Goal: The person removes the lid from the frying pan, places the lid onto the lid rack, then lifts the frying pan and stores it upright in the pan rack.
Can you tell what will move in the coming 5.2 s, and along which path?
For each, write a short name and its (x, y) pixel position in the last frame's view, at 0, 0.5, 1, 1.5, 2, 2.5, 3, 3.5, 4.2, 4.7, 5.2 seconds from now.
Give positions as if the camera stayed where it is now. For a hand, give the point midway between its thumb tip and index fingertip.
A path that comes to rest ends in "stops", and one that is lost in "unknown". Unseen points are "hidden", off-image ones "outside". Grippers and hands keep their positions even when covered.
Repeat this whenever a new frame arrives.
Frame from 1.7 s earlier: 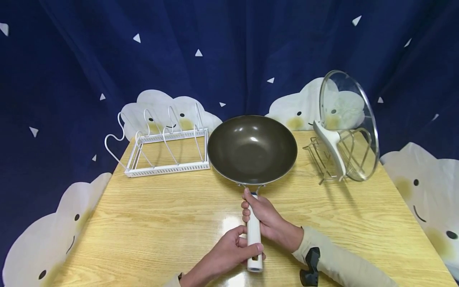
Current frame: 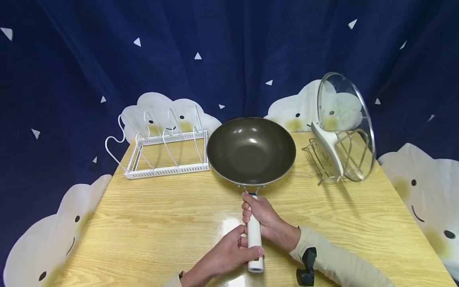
white frying pan with dark interior: (251, 153) (252, 154) (254, 153) (254, 151) (253, 145) (248, 136) (245, 125) (236, 112) (224, 99) (214, 87) (204, 79)
left hand: (262, 243) (262, 246) (263, 246) (264, 247) (262, 248) (258, 245) (254, 239) (248, 231) (239, 224) (231, 215) (225, 210)
right hand: (245, 197) (245, 199) (247, 198) (247, 197) (246, 194) (242, 189) (238, 181) (232, 171) (221, 163) (213, 157) (206, 152)

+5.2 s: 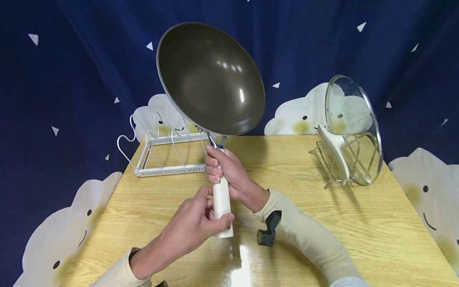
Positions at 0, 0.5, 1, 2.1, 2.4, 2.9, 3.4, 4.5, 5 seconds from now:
white frying pan with dark interior: (211, 81) (200, 73) (191, 68) (169, 67) (168, 67) (166, 70) (166, 72) (173, 85) (174, 89)
left hand: (228, 208) (222, 202) (216, 197) (199, 198) stops
right hand: (212, 151) (202, 147) (196, 144) (180, 145) (178, 144) (177, 146) (177, 146) (182, 147) (182, 150)

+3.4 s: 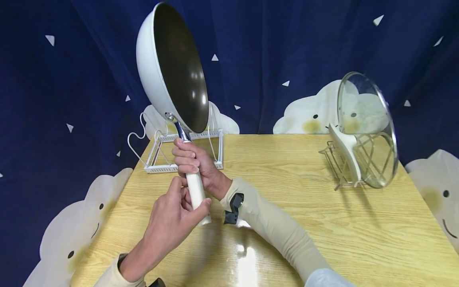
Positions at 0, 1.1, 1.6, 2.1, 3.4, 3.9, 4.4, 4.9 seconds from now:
white frying pan with dark interior: (173, 70) (179, 83) (180, 88) (183, 91) (186, 98) (188, 101) (190, 104) (190, 106)
left hand: (202, 196) (202, 194) (203, 197) (206, 199) (209, 202) (210, 203) (213, 205) (213, 208)
right hand: (183, 144) (188, 145) (188, 148) (191, 151) (194, 155) (195, 156) (197, 159) (198, 161)

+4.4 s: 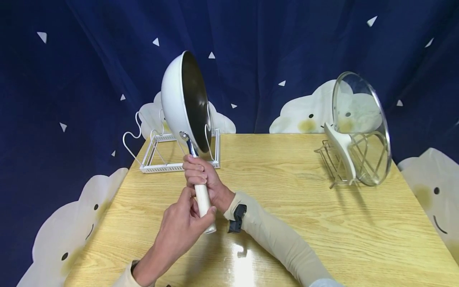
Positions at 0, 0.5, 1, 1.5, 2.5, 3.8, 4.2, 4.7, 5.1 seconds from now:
white frying pan with dark interior: (186, 103) (187, 105) (188, 108) (190, 111) (192, 115) (193, 119) stops
left hand: (210, 204) (211, 207) (211, 208) (212, 209) (213, 213) stops
right hand: (194, 158) (195, 161) (196, 163) (197, 165) (199, 168) stops

